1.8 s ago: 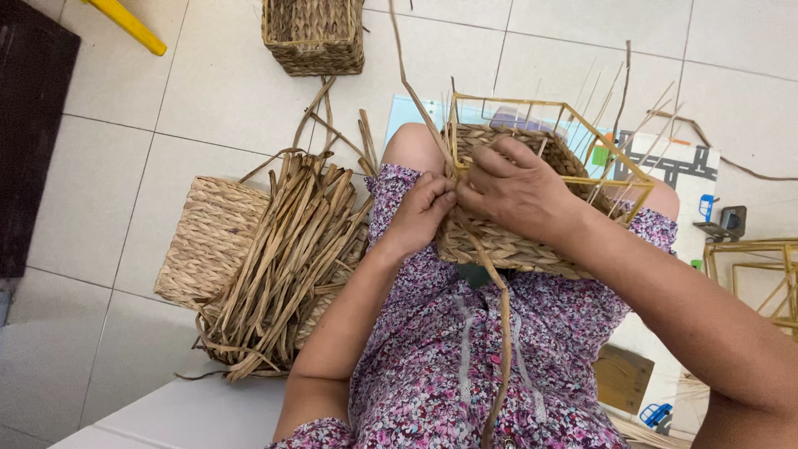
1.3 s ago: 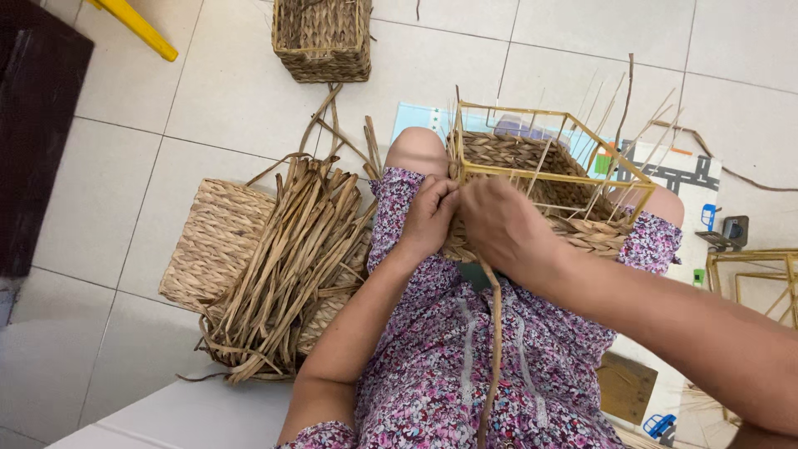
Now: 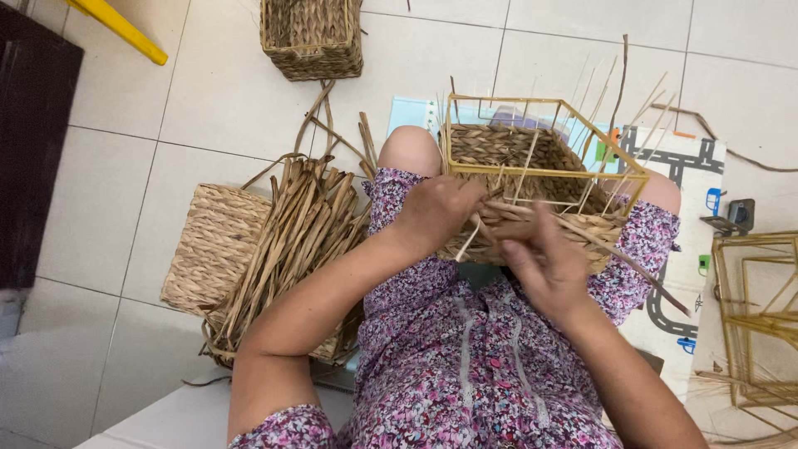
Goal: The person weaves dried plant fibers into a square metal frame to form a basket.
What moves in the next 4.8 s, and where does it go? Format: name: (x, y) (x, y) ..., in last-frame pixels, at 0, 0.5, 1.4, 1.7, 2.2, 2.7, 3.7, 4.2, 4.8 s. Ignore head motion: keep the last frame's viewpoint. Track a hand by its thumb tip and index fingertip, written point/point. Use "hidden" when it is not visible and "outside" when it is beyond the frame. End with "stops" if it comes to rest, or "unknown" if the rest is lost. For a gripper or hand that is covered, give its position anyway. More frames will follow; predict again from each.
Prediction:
long dried fiber strand: hidden hidden hidden hidden hidden hidden hidden (275, 223) (598, 259)
left hand: (482, 201)/(476, 197) (471, 195)/(472, 191) (298, 151)/(296, 142) (307, 230)/(304, 229) (327, 223)/(329, 222) (286, 213)/(289, 207) (264, 238)/(263, 237) (269, 223)/(267, 223) (419, 275)/(425, 260)
right hand: (507, 242)/(529, 203) (502, 224)/(496, 206) (566, 231)/(574, 227) (550, 235)/(558, 229) (545, 237)/(551, 234) (544, 244)/(549, 239) (537, 249)/(541, 241) (535, 251)/(540, 242) (680, 233)/(676, 242)

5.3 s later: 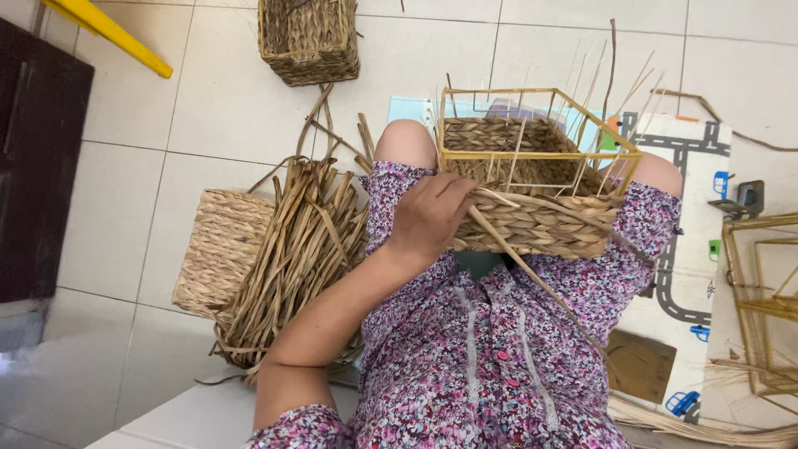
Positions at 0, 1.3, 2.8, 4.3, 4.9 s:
long dried fiber strand: (549, 207) (598, 267) (598, 262) (553, 252) (541, 237)
left hand: (471, 199)/(474, 183) (463, 202)/(467, 195) (487, 199)/(491, 191) (487, 186)/(486, 182) (489, 191)/(482, 186)
right hand: (685, 219)/(696, 213) (489, 244)/(485, 226) (504, 246)/(513, 241) (584, 216)/(587, 210) (548, 244)/(543, 235)

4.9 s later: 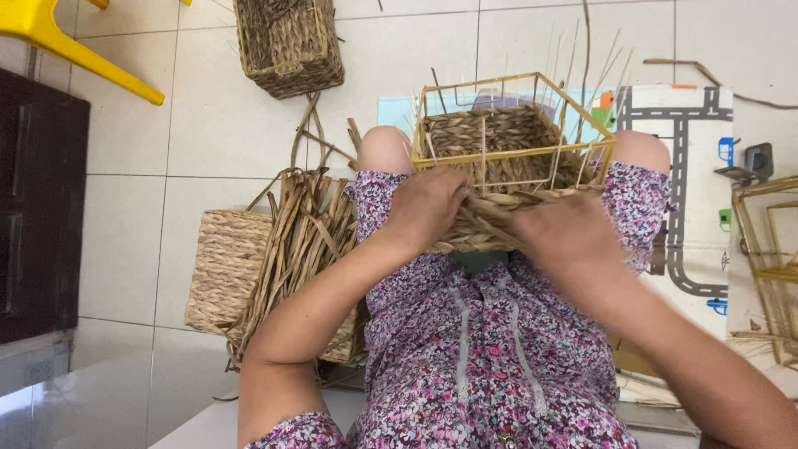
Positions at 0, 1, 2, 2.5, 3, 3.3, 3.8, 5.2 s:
long dried fiber strand: (524, 231) (599, 230) (639, 236) (559, 197) (560, 216) (550, 200) (562, 230) (596, 223)
left hand: (468, 190)/(461, 186) (479, 201)/(482, 194) (482, 189)/(484, 181) (480, 191)/(484, 187) (484, 187)/(489, 176) (487, 192)/(491, 180) (492, 190)/(491, 183) (497, 201)/(506, 191)
right hand: (532, 237)/(526, 229) (503, 219)/(496, 201) (536, 206)/(545, 199) (559, 207)/(560, 192) (545, 229)/(554, 220) (543, 211)/(549, 205) (506, 257)/(521, 248) (519, 205)/(529, 195)

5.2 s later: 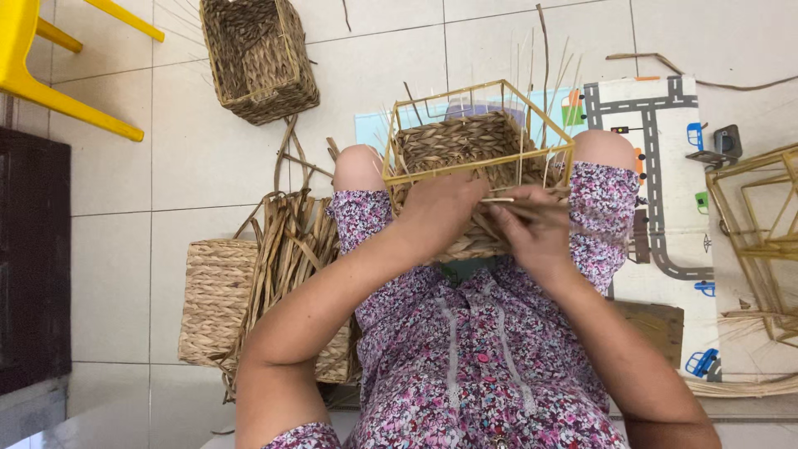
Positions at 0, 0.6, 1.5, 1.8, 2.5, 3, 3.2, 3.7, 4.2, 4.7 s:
partly woven basket with gold metal frame: (476, 172) (487, 172) (480, 180) (481, 177) (475, 180) (471, 184) (472, 181) (469, 186) (475, 176) (473, 173)
long dried fiber strand: (567, 222) (539, 315) (532, 312) (518, 307) (477, 205) (454, 148) (509, 157) (526, 193) (527, 222) (529, 257)
left hand: (472, 207)/(479, 198) (470, 237)/(469, 223) (464, 219)/(467, 222) (466, 222)/(468, 223) (464, 197)/(471, 201) (471, 126)/(454, 145) (503, 194)/(482, 203) (515, 189)/(521, 196) (377, 178)/(373, 151) (453, 232)/(452, 205)
right hand: (493, 210)/(501, 200) (490, 245)/(490, 224) (482, 240)/(477, 221) (480, 244)/(477, 223) (489, 245)/(488, 227) (526, 217)/(528, 200) (524, 217)/(524, 193) (523, 225)/(524, 203) (514, 229)/(529, 237) (458, 265)/(459, 241)

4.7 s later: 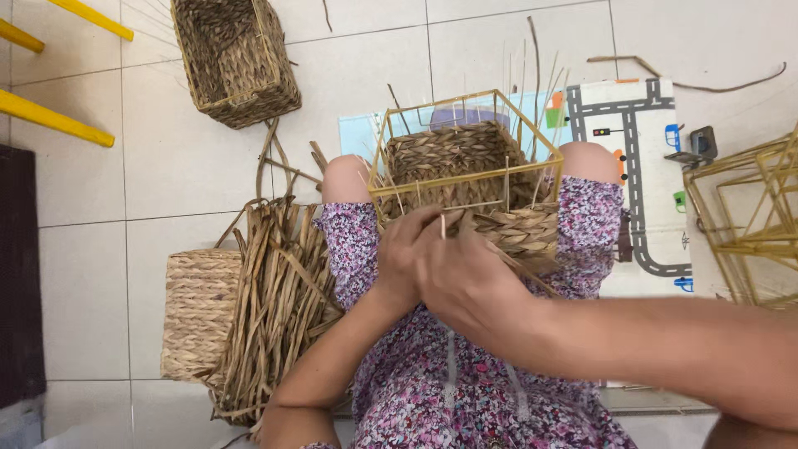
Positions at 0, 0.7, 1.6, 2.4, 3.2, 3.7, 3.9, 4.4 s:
partly woven basket with gold metal frame: (464, 185) (472, 181) (459, 182) (460, 183) (447, 184) stops
long dried fiber strand: (524, 268) (545, 228) (588, 242) (606, 227) (580, 232) (571, 249) (559, 244) (548, 228)
left hand: (446, 245)/(444, 218) (445, 237)/(452, 219) (477, 211)/(476, 204) (478, 212)/(481, 200) (470, 226)/(473, 213) (473, 218)/(478, 206) (475, 220)/(482, 208) (483, 218)/(482, 209)
right hand: (453, 279)/(453, 255) (580, 241)/(580, 249) (510, 227)/(507, 214) (508, 232)/(512, 216) (525, 223)/(534, 205) (493, 268)/(510, 239) (501, 264)/(490, 229) (508, 218)/(492, 202)

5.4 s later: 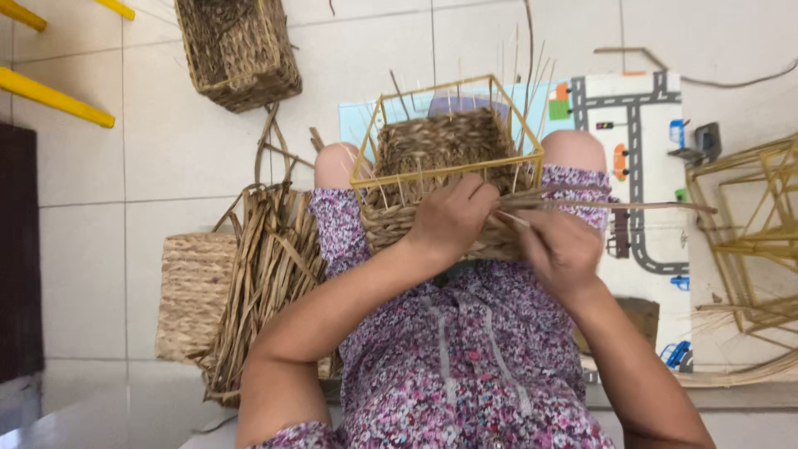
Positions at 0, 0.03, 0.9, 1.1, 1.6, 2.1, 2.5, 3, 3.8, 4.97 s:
long dried fiber strand: (586, 205) (587, 206) (585, 222) (590, 223) (624, 169) (631, 185) (596, 203) (568, 179) (557, 182) (585, 163)
left hand: (493, 211)/(488, 202) (491, 213)/(487, 201) (504, 229)/(507, 212) (520, 212)/(514, 199) (503, 202)/(502, 195) (503, 199)/(504, 190) (510, 195)/(512, 183) (520, 194)/(514, 187) (532, 199)/(529, 192) (318, 244)/(319, 249)
right hand: (515, 221)/(517, 214) (523, 217)/(527, 207) (536, 205)/(546, 205) (535, 236)/(552, 222) (531, 197)/(528, 188) (559, 198)/(561, 179) (559, 198)/(565, 189) (549, 181)/(550, 173) (557, 164)/(549, 161) (655, 167)/(646, 178)

